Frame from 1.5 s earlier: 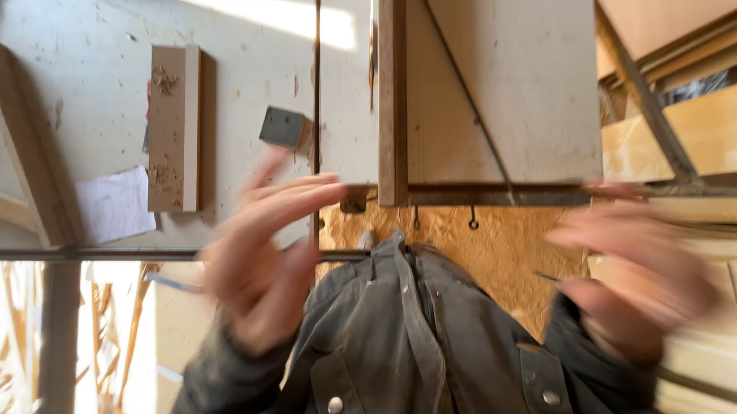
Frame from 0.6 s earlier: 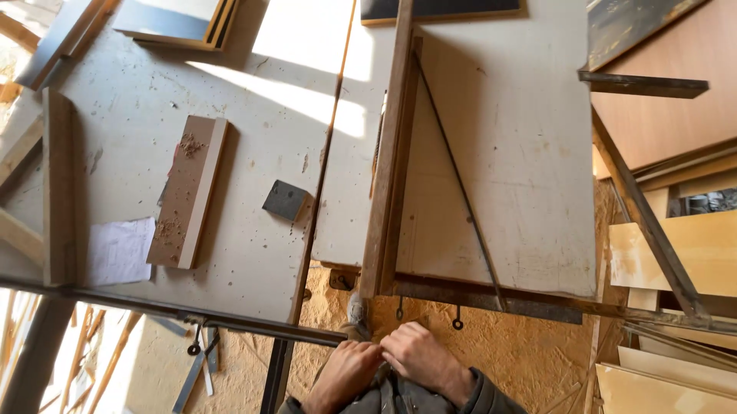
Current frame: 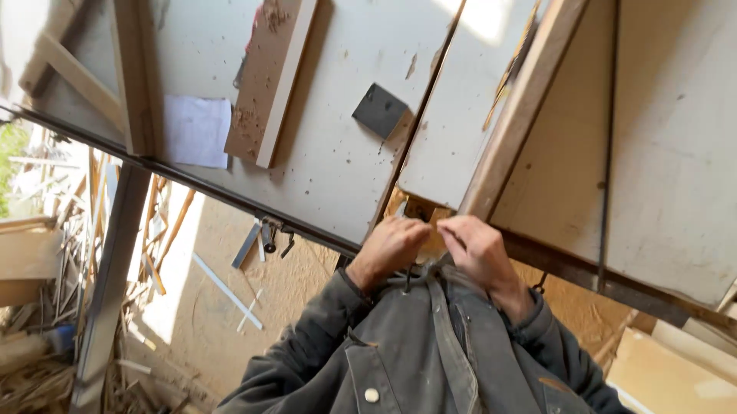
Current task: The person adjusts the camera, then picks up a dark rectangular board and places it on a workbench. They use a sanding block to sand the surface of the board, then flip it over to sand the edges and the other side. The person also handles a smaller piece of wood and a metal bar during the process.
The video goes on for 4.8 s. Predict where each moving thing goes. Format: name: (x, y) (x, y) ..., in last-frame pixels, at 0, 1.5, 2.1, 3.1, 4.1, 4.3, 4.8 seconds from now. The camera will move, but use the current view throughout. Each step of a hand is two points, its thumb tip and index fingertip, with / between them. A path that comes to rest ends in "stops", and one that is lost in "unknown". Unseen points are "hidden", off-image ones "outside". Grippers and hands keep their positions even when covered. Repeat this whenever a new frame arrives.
small dark square block: (380, 110) (302, 104) (206, 120) (209, 98) stops
left hand: (422, 240)/(429, 231) (314, 117)/(269, 95) (223, 118)/(180, 116) (400, 245)/(399, 242) (360, 256)/(348, 222) (362, 254)/(350, 220) (362, 241)/(353, 208)
right hand: (442, 230)/(444, 222) (431, 170)/(436, 170) (424, 169)/(428, 167) (409, 212)/(418, 207) (417, 234)/(425, 226) (409, 235)/(423, 230) (389, 228)/(404, 217)

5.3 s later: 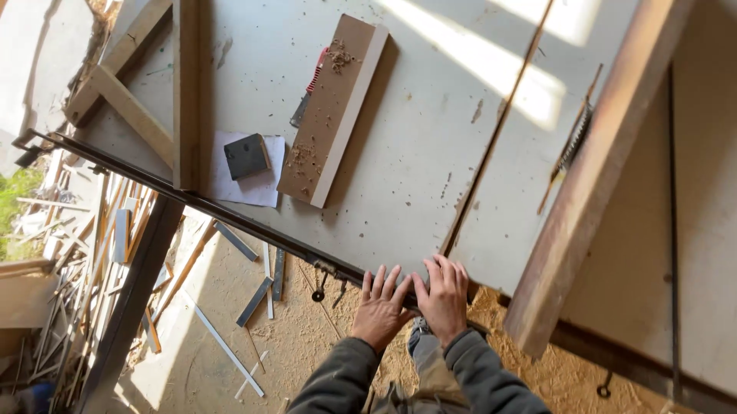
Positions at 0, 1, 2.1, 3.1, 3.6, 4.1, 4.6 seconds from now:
left hand: (420, 314)/(407, 275) (418, 314)/(405, 273) (303, 235)/(304, 216) (298, 246)/(293, 212) (296, 224)/(293, 185) (303, 230)/(296, 193) (267, 223)/(262, 199)
right hand: (415, 277)/(428, 261) (414, 272)/(419, 256) (393, 254)/(409, 242) (399, 251)/(424, 240) (394, 248)/(416, 240) (402, 260)/(420, 255) (400, 253)/(412, 249)

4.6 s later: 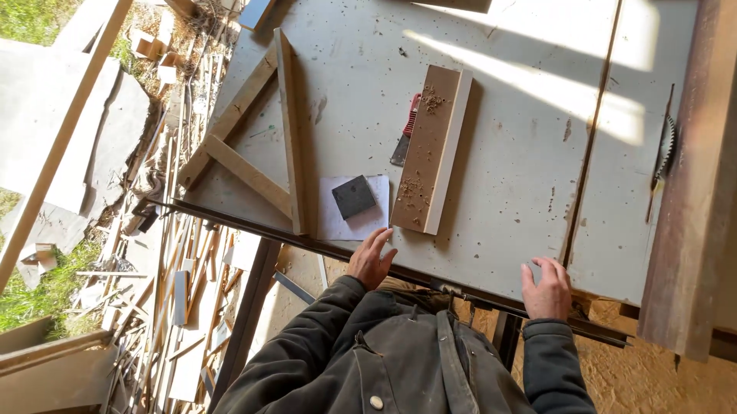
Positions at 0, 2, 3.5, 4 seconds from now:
dark rectangular board: hidden outside (489, 242) (551, 275)
left hand: (394, 253)/(389, 230) outside (425, 267)/(438, 265) (459, 281)/(478, 283)
right hand: (525, 266)/(535, 261) (489, 239)/(495, 233) (543, 291)/(542, 272) (592, 381)/(623, 303)

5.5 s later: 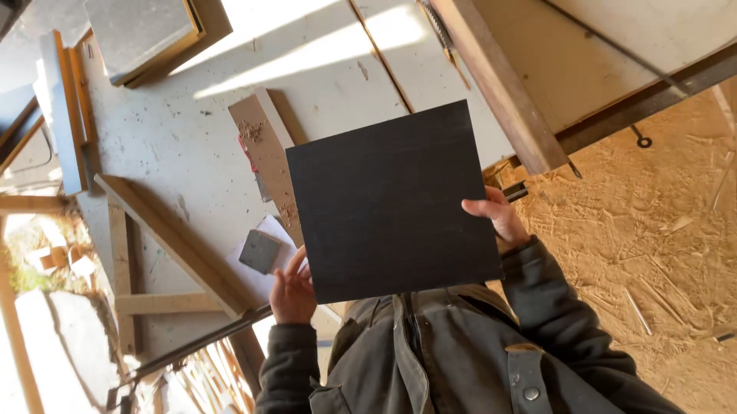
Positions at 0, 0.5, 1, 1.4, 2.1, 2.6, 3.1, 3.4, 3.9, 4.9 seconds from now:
small dark square block: (260, 251) (260, 251) (260, 251) (260, 251) (260, 251) (263, 245) (274, 221) (313, 202) (374, 199) (379, 185)
dark rectangular board: (393, 204) (404, 179) (401, 153) (394, 151) (366, 163) stops
left hand: (268, 274)/(305, 246) (335, 195)/(348, 196) (348, 182)/(358, 183) (351, 194)/(356, 203) (291, 238)/(287, 255) (280, 261)/(245, 235) (298, 230)/(242, 212) (334, 220)/(283, 189) (390, 226)/(351, 183) (389, 213)/(365, 172)
right hand: (468, 205)/(453, 193) (492, 175)/(464, 175) (477, 162)/(467, 156) (462, 160)/(463, 151) (449, 187)/(446, 185) (511, 220)/(525, 217) (503, 184)/(513, 176) (496, 186)/(517, 184) (491, 187)/(513, 187) (493, 194)/(510, 203)

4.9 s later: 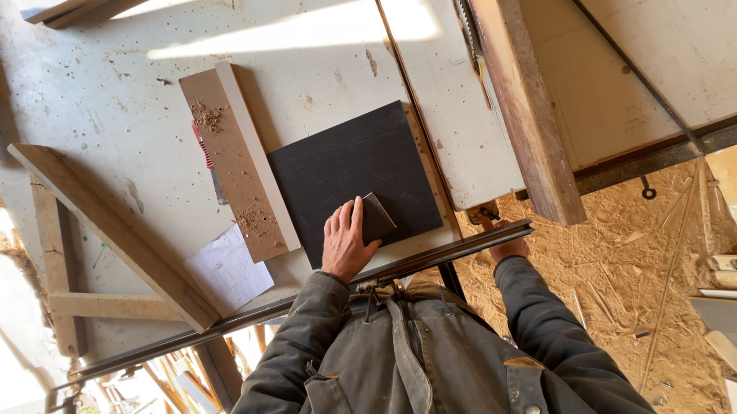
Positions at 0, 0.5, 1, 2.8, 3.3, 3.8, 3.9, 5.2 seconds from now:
small dark square block: (373, 220) (375, 221) (387, 239) hidden hidden hidden hidden hidden
metal crank handle on threaded rod: hidden hidden hidden (492, 178) (492, 178) (548, 179) (511, 183) (546, 175)
left hand: (379, 246)/(358, 200) (419, 248)/(396, 196) (488, 312)/(484, 258) (565, 230)/(578, 209) unknown
right hand: (481, 224)/(495, 231) (486, 233)/(488, 235) (474, 286)/(469, 292) (493, 225)/(483, 219) (484, 190)/(475, 183) (539, 191)/(538, 188) (505, 203)/(503, 199) (534, 188)/(531, 186)

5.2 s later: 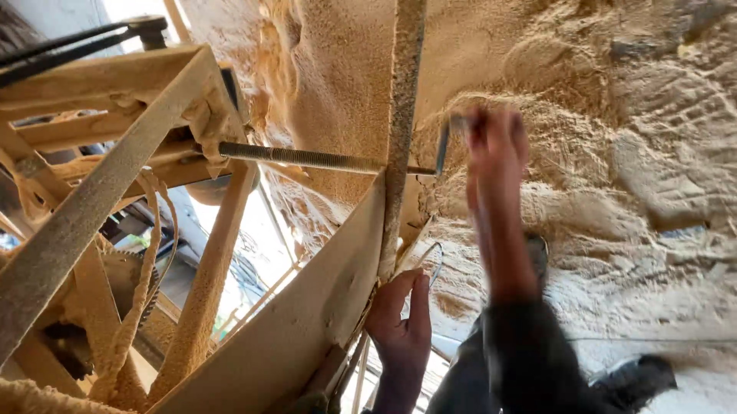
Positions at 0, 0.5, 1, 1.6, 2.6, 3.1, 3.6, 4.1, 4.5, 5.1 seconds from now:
metal crank handle on threaded rod: (443, 147) (440, 173) (433, 204) (444, 186) (431, 200) (432, 166) (429, 189) hidden hidden hidden
left hand: (426, 286)/(423, 281) (424, 279)/(419, 274) (419, 278)/(415, 272) (421, 293)/(414, 286) (431, 311)/(425, 302) (445, 357)/(437, 350) outside outside outside outside
right hand: (494, 142)/(475, 156) (494, 208)/(478, 219) (484, 234)/(469, 243) (465, 172)/(455, 187) (481, 220)/(466, 226) (449, 147)/(437, 154) (518, 240)/(512, 246) outside outside outside

